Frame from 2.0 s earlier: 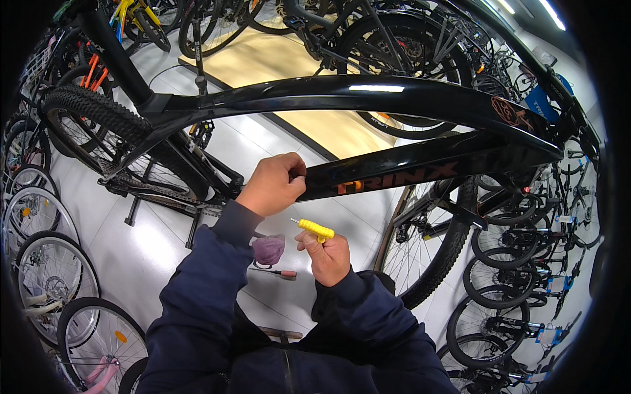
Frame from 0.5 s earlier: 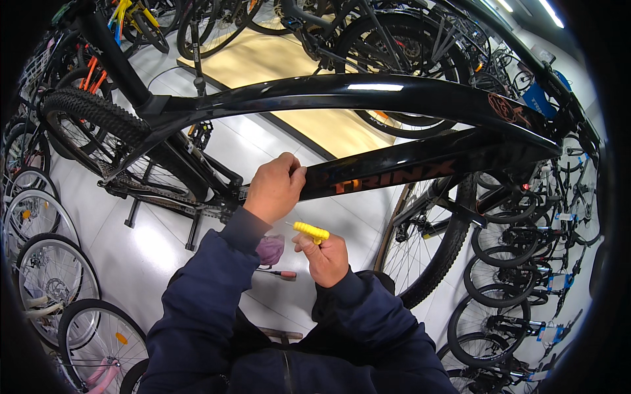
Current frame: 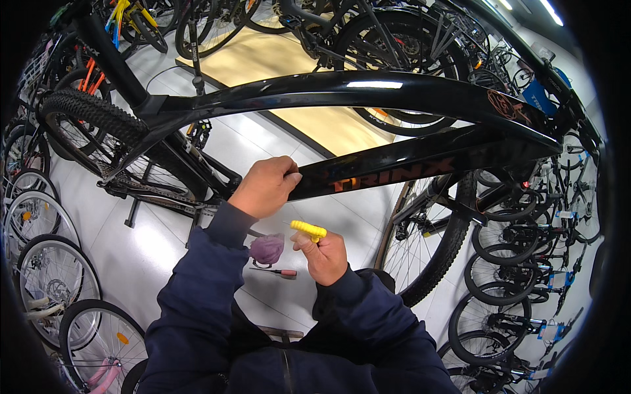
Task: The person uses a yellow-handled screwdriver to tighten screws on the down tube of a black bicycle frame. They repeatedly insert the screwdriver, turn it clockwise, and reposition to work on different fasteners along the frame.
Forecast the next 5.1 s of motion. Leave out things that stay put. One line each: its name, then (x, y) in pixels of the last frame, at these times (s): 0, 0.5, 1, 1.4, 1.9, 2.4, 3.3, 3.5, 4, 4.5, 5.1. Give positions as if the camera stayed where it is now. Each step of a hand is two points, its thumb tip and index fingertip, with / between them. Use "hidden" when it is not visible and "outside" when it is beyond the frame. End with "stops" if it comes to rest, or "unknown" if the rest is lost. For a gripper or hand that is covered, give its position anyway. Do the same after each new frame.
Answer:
yellow T-handle screwdriver: (310, 230) (304, 228) (262, 246) (266, 259) (271, 279) (269, 288) stops
purple cloth: (266, 249) (266, 249) (271, 266) (275, 277) (279, 290) (278, 298) stops
right hand: (298, 236)/(293, 238) (293, 234)/(296, 240) (264, 253)/(266, 241) (261, 257)/(263, 248) (286, 290)/(284, 280) (286, 293)/(285, 286) (285, 296)/(284, 286) stops

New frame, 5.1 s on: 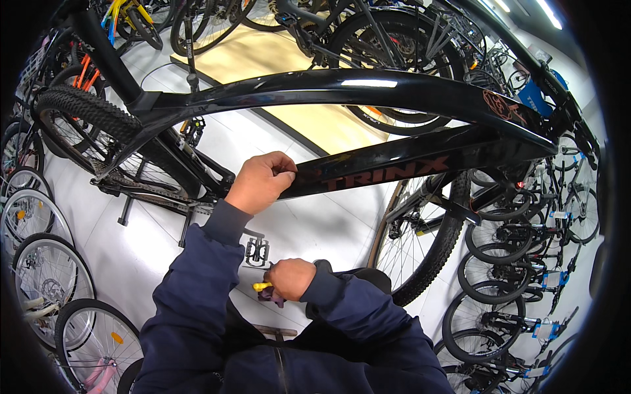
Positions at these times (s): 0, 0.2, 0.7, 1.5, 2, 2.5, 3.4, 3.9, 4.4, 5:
yellow T-handle screwdriver: (260, 287) (260, 286) (261, 286) (260, 286) (260, 286) (260, 286) (274, 176) (294, 160) (291, 156) (282, 158)
purple cloth: (270, 294) (270, 294) (269, 293) (270, 293) (269, 293) (269, 293) (266, 188) (292, 203) (293, 196) (283, 210)
left hand: (291, 176)/(291, 175) (292, 176)/(291, 175) (289, 175)/(289, 172) (289, 167)/(281, 174) (291, 176)/(287, 174) (287, 164)/(280, 176) (214, 148)/(220, 161) (218, 141)/(224, 153) (222, 141)/(227, 154) (224, 141)/(230, 154)
right hand: (279, 299)/(278, 285) (279, 299)/(277, 284) (280, 301)/(277, 285) (277, 296)/(277, 286) (277, 298)/(278, 284) (277, 295)/(278, 285) (289, 178)/(290, 177) (308, 175)/(315, 166) (306, 170)/(312, 160) (297, 165)/(301, 155)

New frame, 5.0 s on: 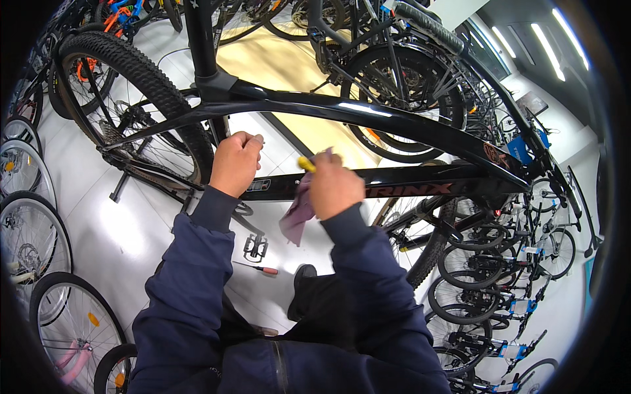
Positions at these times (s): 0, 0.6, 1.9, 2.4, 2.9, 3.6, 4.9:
yellow T-handle screwdriver: (306, 164) (309, 175) (266, 286) stops
purple cloth: (299, 210) (308, 208) (271, 293) stops
small metal screw: hidden (263, 141) (314, 180) stops
left hand: (260, 137)/(260, 151) (261, 137)/(261, 149) (308, 181)/(307, 179) stops
right hand: (319, 172)/(323, 164) (319, 187)/(322, 184) (282, 289)/(277, 282) stops

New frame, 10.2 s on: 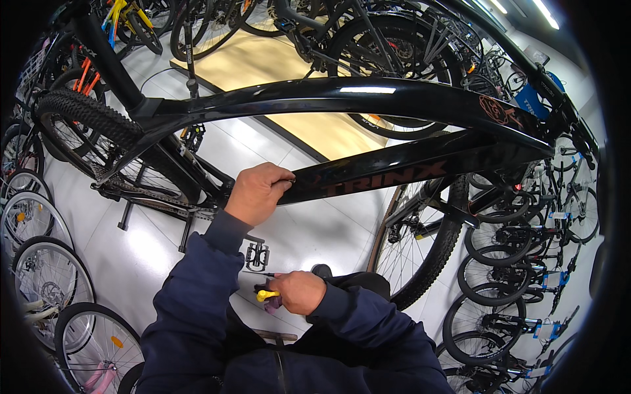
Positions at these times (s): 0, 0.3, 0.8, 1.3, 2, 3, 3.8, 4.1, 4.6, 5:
yellow T-handle screwdriver: (263, 295) (263, 295) (263, 294) (264, 295) (264, 293) (323, 211) (272, 136) (265, 135) (249, 139) (249, 150)
purple cloth: (270, 302) (270, 303) (270, 302) (271, 303) (271, 301) (255, 251) hidden hidden hidden hidden
left hand: (287, 184)/(289, 177) (285, 183)/(290, 175) (287, 179)/(284, 181) (288, 178)/(287, 177) (287, 179)/(286, 178) (291, 184)/(294, 178) (304, 181)/(304, 175) (305, 181)/(304, 176) (307, 182)/(303, 177) (309, 176)/(302, 175)
right hand: (283, 298)/(278, 292) (282, 298)/(276, 290) (282, 299)/(277, 291) (282, 299)/(278, 292) (283, 298)/(278, 291) (310, 222)/(309, 228) (281, 162)/(289, 158) (275, 159)/(284, 154) (268, 164)/(275, 155) (275, 170)/(275, 162)

